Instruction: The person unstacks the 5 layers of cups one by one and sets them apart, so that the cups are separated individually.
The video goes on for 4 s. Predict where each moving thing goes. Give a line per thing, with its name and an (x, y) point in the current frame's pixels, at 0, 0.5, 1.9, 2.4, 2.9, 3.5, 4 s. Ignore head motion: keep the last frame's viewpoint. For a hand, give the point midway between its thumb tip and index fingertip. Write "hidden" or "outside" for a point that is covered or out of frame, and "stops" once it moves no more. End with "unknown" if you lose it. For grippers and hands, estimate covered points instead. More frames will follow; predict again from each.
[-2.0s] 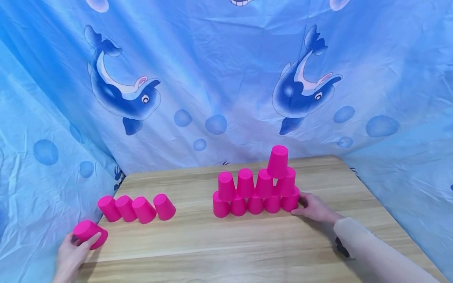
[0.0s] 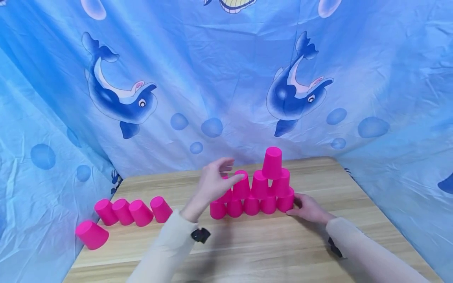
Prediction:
pink plastic cup: (273, 163) (273, 163) (237, 163) (196, 181) (163, 204) (138, 231) (118, 238)
left hand: (235, 169) (267, 158) (235, 160) (192, 176) (157, 200) (131, 226) (109, 235)

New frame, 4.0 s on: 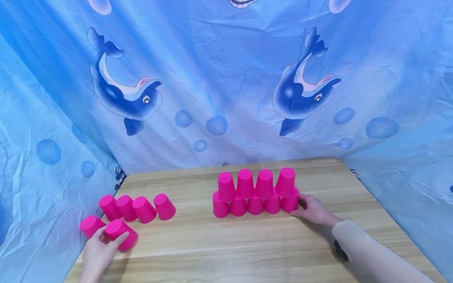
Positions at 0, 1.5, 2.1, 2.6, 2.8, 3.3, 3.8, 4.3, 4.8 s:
pink plastic cup: (226, 186) (226, 186) (226, 186) (226, 186) (226, 186) (226, 187) (220, 186) (193, 206) (162, 223)
left hand: (113, 231) (100, 226) (176, 200) (215, 188) (220, 187) (223, 185) (214, 185) (185, 204) (154, 218)

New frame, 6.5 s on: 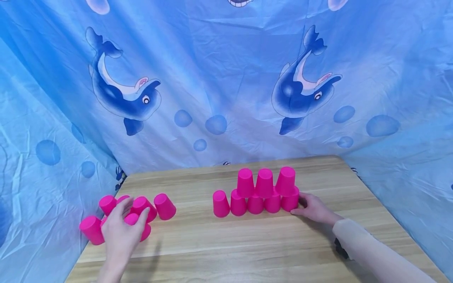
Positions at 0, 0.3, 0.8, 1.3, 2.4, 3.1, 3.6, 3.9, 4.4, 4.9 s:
pink plastic cup: (245, 182) (245, 182) (245, 182) (245, 183) (225, 195) (189, 213) (163, 226) (157, 227) stops
left hand: (134, 205) (169, 195) (225, 184) (241, 180) (221, 192) (182, 210) (155, 222) (148, 225) (145, 224) (164, 202)

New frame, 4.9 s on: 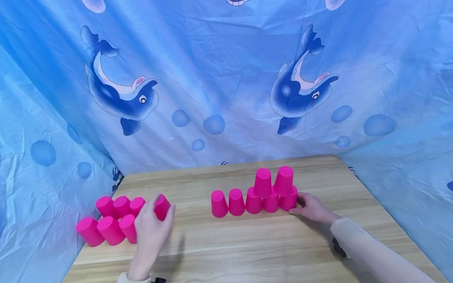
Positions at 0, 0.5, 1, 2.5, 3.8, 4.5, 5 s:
pink plastic cup: (263, 182) (263, 182) (263, 182) (203, 180) (183, 183) stops
left hand: (162, 202) (227, 187) (257, 181) (197, 176) (176, 179) stops

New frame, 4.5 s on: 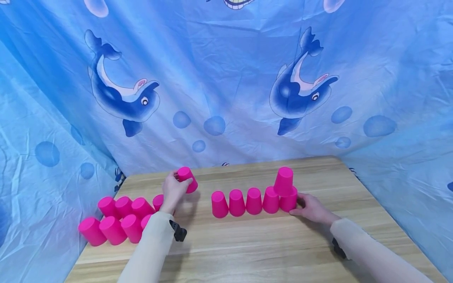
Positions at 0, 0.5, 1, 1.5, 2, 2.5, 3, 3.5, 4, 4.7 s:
pink plastic cup: (187, 180) (186, 182) (183, 187) (182, 188) (182, 189) (179, 186) stops
pink plastic cup: (284, 182) (284, 182) (284, 182) (284, 182) (284, 182) (284, 182) (284, 182) (284, 180) (268, 171) (230, 160)
left hand: (179, 176) (178, 178) (174, 183) (174, 187) (172, 182) (199, 162) (266, 172) (285, 176) (268, 166) (228, 154)

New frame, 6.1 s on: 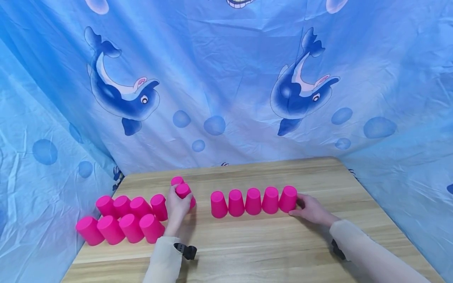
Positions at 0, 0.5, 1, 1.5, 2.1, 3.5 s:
pink plastic cup: (219, 204) (219, 204) (219, 204) (219, 204) (219, 204) (197, 218)
left hand: (179, 192) (179, 194) (178, 196) (176, 195) (198, 188) (192, 213)

